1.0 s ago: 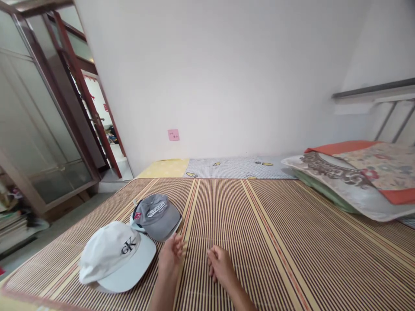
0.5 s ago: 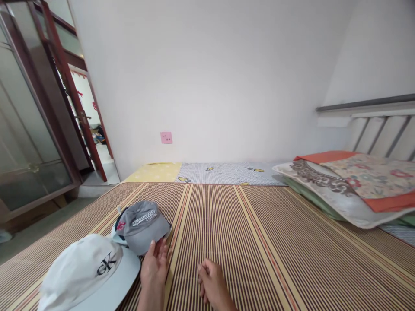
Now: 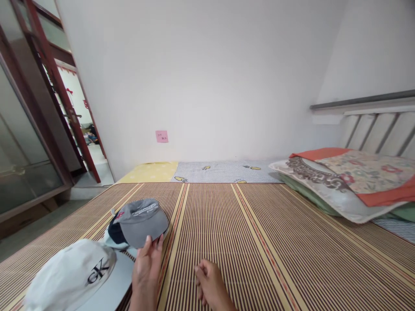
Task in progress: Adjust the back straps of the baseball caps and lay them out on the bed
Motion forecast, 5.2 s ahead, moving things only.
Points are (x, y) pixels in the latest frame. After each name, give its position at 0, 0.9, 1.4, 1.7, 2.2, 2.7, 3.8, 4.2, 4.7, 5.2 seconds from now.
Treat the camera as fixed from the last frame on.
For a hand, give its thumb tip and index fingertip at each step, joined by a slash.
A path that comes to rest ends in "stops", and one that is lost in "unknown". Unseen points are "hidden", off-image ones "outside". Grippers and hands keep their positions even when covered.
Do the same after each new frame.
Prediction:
gray baseball cap: (143, 222) (222, 261) (208, 243) (211, 238) (220, 282) (217, 273) (218, 269) (218, 272) (217, 275) (217, 277)
left hand: (152, 236)/(144, 231) (203, 243)/(212, 245) (193, 242)/(190, 232) (197, 252)/(193, 243) (199, 265)/(202, 268) (207, 287)/(209, 283) (205, 259)/(205, 264) (208, 262)/(211, 259) (209, 259)/(207, 262) (210, 261)/(207, 265)
right hand: (192, 265)/(197, 276) (239, 237)/(231, 235) (228, 249)/(224, 242) (233, 255)/(225, 241) (236, 248)/(230, 248) (229, 292)/(222, 287) (239, 238)/(233, 234) (229, 240)/(224, 241) (222, 246)/(220, 249) (219, 251)/(218, 259)

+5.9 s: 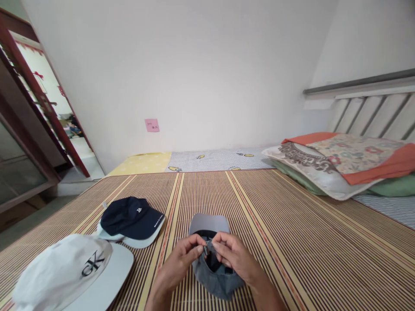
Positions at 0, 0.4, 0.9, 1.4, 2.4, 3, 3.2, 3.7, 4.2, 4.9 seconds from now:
gray baseball cap: (214, 261) (214, 262) (215, 264) (216, 260) (214, 265) (211, 260) (210, 255) (211, 250) (213, 250) (214, 253)
left hand: (206, 245)/(206, 251) (207, 244)/(205, 251) (211, 246)/(207, 251) (203, 236)/(204, 249) (211, 245)/(204, 252) (203, 245)/(194, 252) (193, 241)/(186, 246) (196, 247)/(188, 250) (201, 249)/(193, 251) (213, 261)/(211, 252)
right hand: (211, 240)/(214, 250) (210, 246)/(213, 252) (209, 246)/(210, 247) (225, 240)/(217, 248) (212, 259)/(207, 251) (212, 256)/(207, 250) (221, 270)/(214, 252) (232, 245)/(233, 250) (223, 235)/(218, 232) (214, 238)/(213, 242)

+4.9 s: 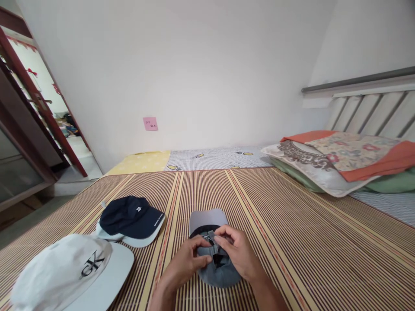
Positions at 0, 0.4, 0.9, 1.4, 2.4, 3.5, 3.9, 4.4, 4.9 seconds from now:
gray baseball cap: (215, 251) (215, 251) (217, 251) (218, 249) (218, 253) (221, 250) (221, 252) (216, 248) (215, 230)
left hand: (214, 258)/(212, 250) (213, 252)/(211, 251) (219, 248)/(214, 248) (219, 245)/(213, 243) (219, 243)/(216, 246) (221, 246)/(214, 242) (222, 249)/(215, 242) (221, 246)/(214, 243) (218, 245)/(210, 240)
right hand: (215, 236)/(214, 240) (216, 234)/(218, 242) (221, 238)/(222, 244) (226, 241)/(225, 245) (225, 245)/(225, 249) (224, 239)/(225, 240) (223, 241)/(221, 243) (220, 252)/(215, 249) (211, 246)/(206, 252)

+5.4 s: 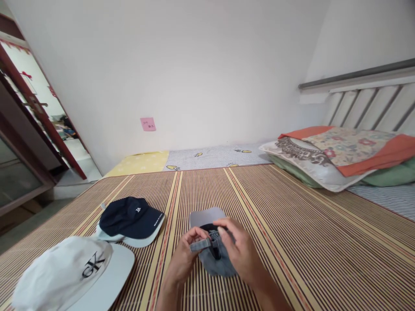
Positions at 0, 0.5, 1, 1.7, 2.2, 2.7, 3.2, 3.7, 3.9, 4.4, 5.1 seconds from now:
gray baseball cap: (214, 243) (215, 245) (216, 245) (216, 249) (216, 247) (214, 260) (217, 280) (212, 282) (220, 286) (213, 268) (213, 260)
left hand: (209, 243)/(205, 241) (199, 232)/(208, 241) (210, 247)/(210, 249) (199, 242)/(201, 242) (215, 274)/(213, 276) (211, 269)/(200, 270) (197, 269)/(197, 270) (182, 259)/(187, 261) (181, 273)/(187, 273) (178, 231)/(178, 225) (182, 232)/(182, 227)
right hand: (220, 229)/(212, 227) (223, 242)/(224, 248) (225, 238)/(228, 245) (229, 234)/(228, 239) (229, 243)/(227, 247) (222, 295)/(227, 285) (234, 274)/(224, 265) (241, 294)/(230, 290) (253, 261)/(248, 276) unknown

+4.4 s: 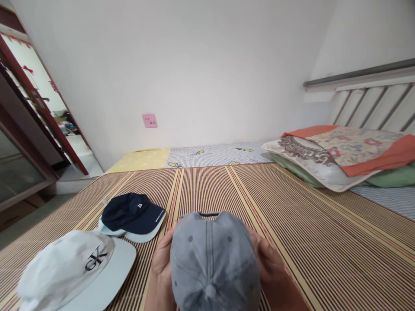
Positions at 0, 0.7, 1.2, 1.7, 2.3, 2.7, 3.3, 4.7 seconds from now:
gray baseball cap: (214, 263) (214, 256) (214, 252) (214, 249) (214, 249) (218, 249) (216, 250) (214, 246)
left hand: (179, 227)/(179, 221) (183, 228)/(184, 223) (190, 226)/(191, 223) (186, 222)/(193, 221) (191, 230)/(201, 235) (186, 224)/(198, 223) (190, 224)/(198, 218) (186, 235)/(187, 230)

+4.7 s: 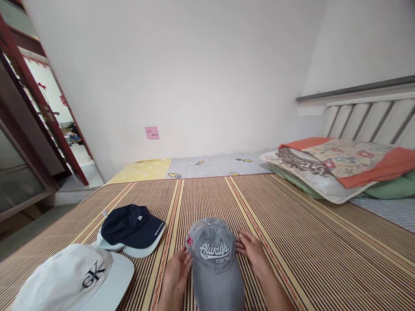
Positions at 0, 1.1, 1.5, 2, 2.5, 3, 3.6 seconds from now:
gray baseball cap: (215, 262) (215, 266) (216, 266) (214, 263) (212, 254) (221, 211) (252, 202)
left hand: (187, 249)/(187, 244) (194, 251)/(193, 249) (196, 253)/(192, 249) (194, 255)/(191, 251) (194, 260)/(188, 251) (195, 251)/(194, 241) (198, 252)/(198, 244)
right hand: (236, 235)/(237, 231) (235, 239)/(234, 236) (239, 244)/(238, 241) unknown

